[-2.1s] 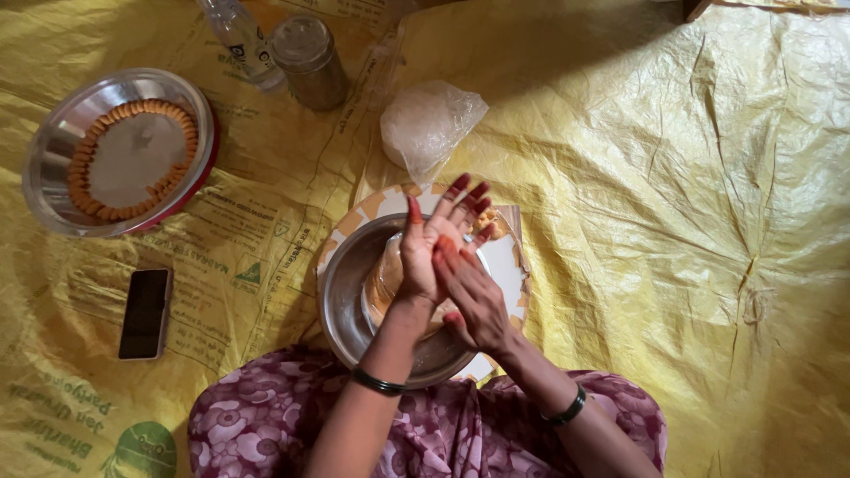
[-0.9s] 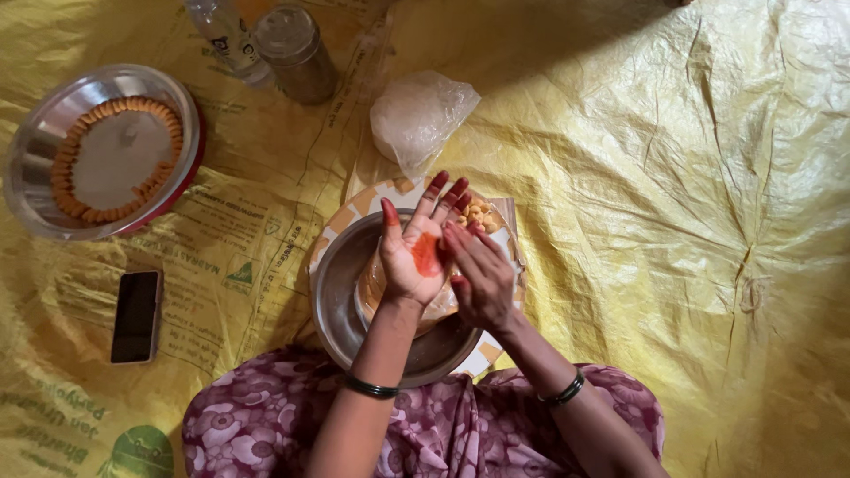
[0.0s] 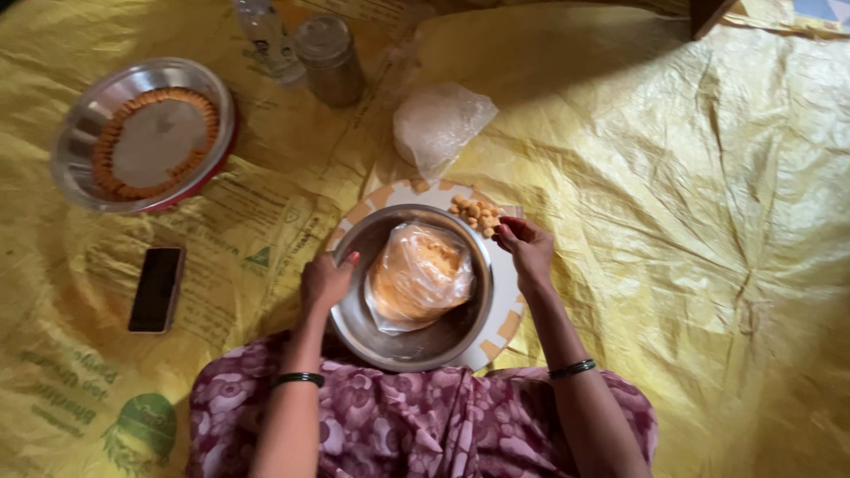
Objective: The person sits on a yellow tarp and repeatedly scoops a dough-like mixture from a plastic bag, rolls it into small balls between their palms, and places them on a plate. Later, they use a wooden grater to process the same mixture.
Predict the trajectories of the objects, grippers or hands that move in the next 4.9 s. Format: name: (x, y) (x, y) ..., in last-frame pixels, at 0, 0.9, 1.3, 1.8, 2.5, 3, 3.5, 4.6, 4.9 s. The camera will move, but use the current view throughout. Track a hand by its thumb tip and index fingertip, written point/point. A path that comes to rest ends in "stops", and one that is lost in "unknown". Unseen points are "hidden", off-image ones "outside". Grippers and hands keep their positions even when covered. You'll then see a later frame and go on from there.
steel bowl with bagged orange dough: (410, 287) (352, 210) (352, 206) (363, 196) stops
black smartphone: (155, 289) (155, 289) (155, 289) (155, 289) (182, 270) (181, 283) stops
left hand: (359, 253)/(336, 258) (297, 236)/(299, 255) (302, 232)/(299, 246) (255, 232)/(250, 233) (211, 267)/(164, 269) (245, 213)/(213, 200) (435, 279)/(445, 263) (466, 272)/(463, 248) (465, 272)/(463, 248)
right hand: (503, 225)/(501, 218) (441, 256)/(441, 249) (435, 261)/(436, 252) (433, 254)/(431, 239) (457, 246)/(459, 237) (442, 247)/(444, 237) (458, 249)/(460, 234) (504, 203)/(538, 216) (511, 212)/(533, 220)

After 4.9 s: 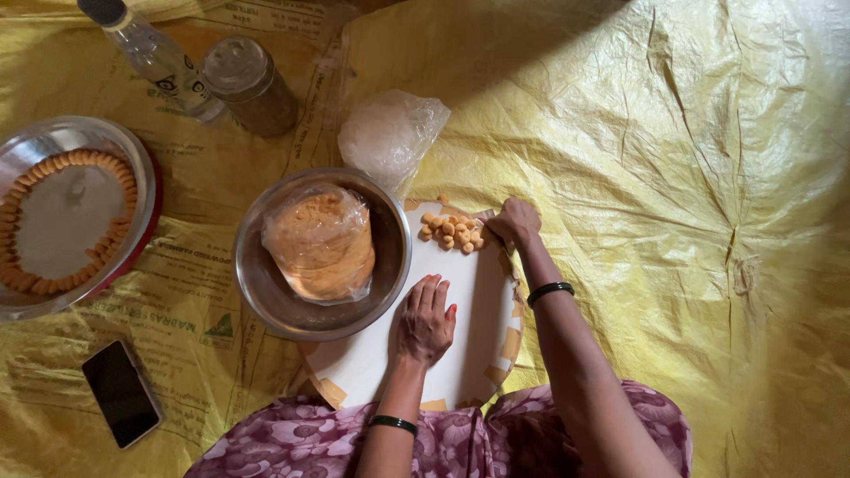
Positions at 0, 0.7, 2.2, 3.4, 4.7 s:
steel bowl with bagged orange dough: (323, 254) (323, 254) (266, 218) stops
ridged wooden paddle: (490, 220) (553, 203) (421, 263) (383, 283) (381, 275)
left hand: (453, 307)/(444, 282) (453, 307)/(444, 283) (320, 240)/(333, 251) (369, 292)/(355, 300) (380, 293)/(366, 288)
right hand: (479, 219)/(503, 223) (589, 163)/(585, 177) (477, 238)/(474, 236) (471, 242)/(466, 247) (407, 263)/(400, 256)

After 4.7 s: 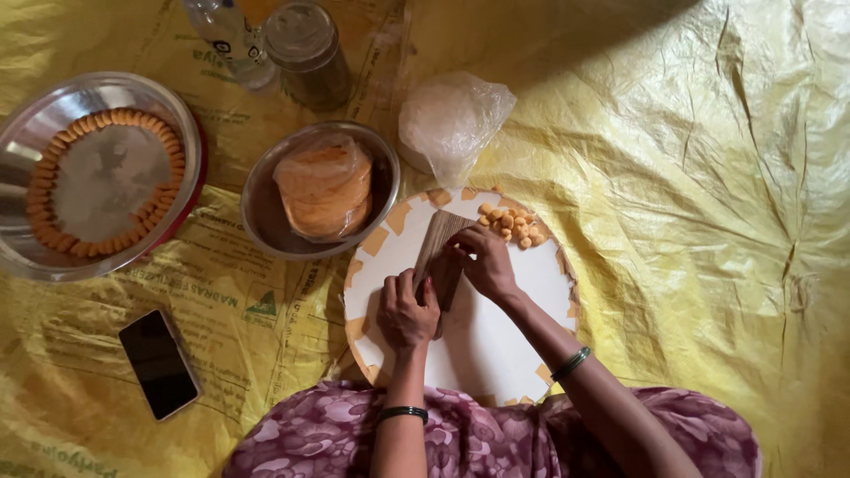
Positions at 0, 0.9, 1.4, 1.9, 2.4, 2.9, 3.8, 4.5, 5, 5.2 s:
small orange dough piece: hidden hidden hidden hidden (451, 237) (454, 228) (474, 214) (555, 251) (549, 257) (547, 259)
small orange dough piece: hidden hidden hidden hidden hidden hidden hidden hidden (534, 244) (507, 238)
right hand: (455, 250)/(449, 242) (444, 252)/(448, 244) (449, 248)/(458, 239) (446, 238)/(463, 232) (446, 227)/(467, 227) (455, 216)/(474, 217) (473, 215)/(470, 206) (550, 251)/(548, 245) (533, 245)/(534, 241) (509, 250)/(506, 243)

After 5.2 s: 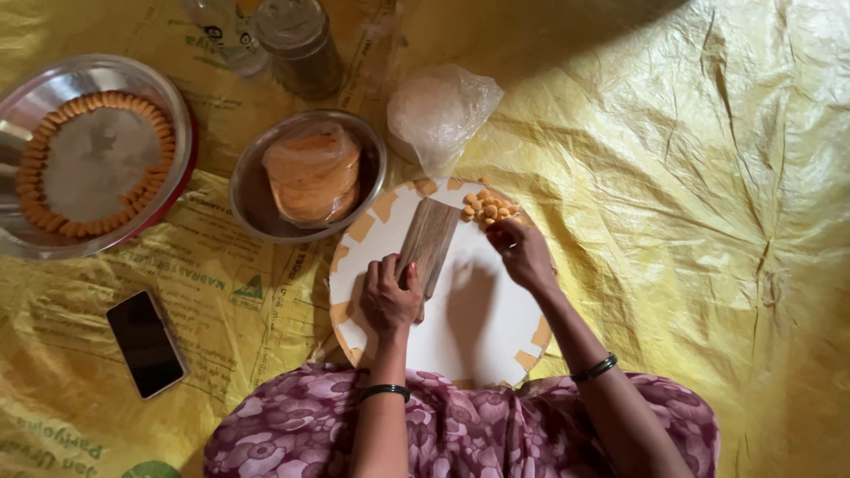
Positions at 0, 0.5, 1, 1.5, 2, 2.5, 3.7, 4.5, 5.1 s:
small orange dough piece: (489, 226) hidden hidden hidden hidden (436, 230) (445, 216) (483, 240) (510, 257)
right hand: (490, 238)/(488, 231) (438, 240)/(434, 230) (431, 244)/(425, 238) (435, 239)/(441, 231) (432, 230)/(444, 222) (433, 223)/(448, 218) (441, 206)/(454, 203) (447, 223)/(443, 212) (525, 239)/(526, 236)

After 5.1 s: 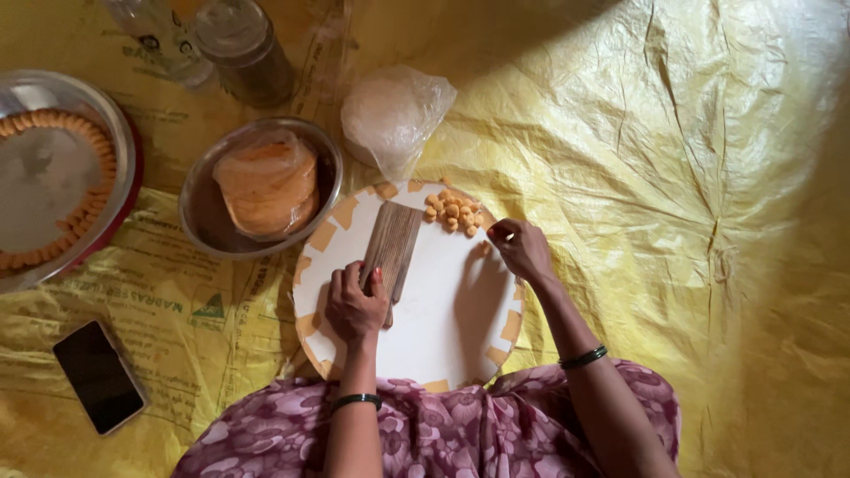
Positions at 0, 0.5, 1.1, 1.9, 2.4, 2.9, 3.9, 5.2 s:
small orange dough piece: hidden (483, 226) (410, 231) hidden hidden hidden (402, 214) (407, 201)
right hand: (490, 233)/(491, 230) (482, 223)/(485, 221) (413, 234)/(410, 225) (398, 235)/(399, 227) (404, 224)/(412, 218) (398, 218)/(413, 214) (401, 205)/(417, 203) (405, 208)/(410, 202)

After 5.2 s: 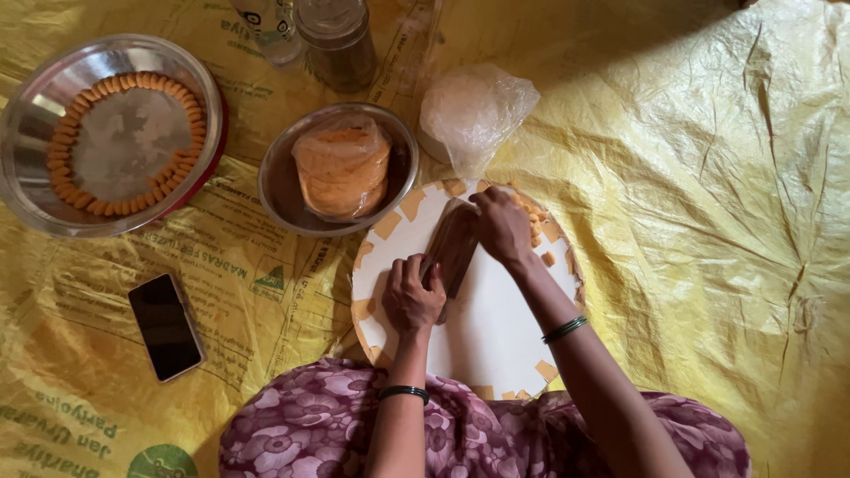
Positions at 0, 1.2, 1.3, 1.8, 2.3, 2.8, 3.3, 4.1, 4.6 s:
small orange dough piece: (474, 204) hidden hidden hidden (554, 252) stops
small orange dough piece: hidden (535, 230) (534, 231) (501, 228) (487, 230) (473, 231) (459, 232) (460, 227) (461, 222)
right hand: (468, 211)/(473, 205) (536, 238)/(539, 231) (528, 236)/(533, 228) (501, 236)/(502, 229) (457, 235)/(457, 228) (455, 236)/(459, 232) (460, 229)/(468, 222) (459, 220)/(474, 220) (463, 212)/(477, 213)

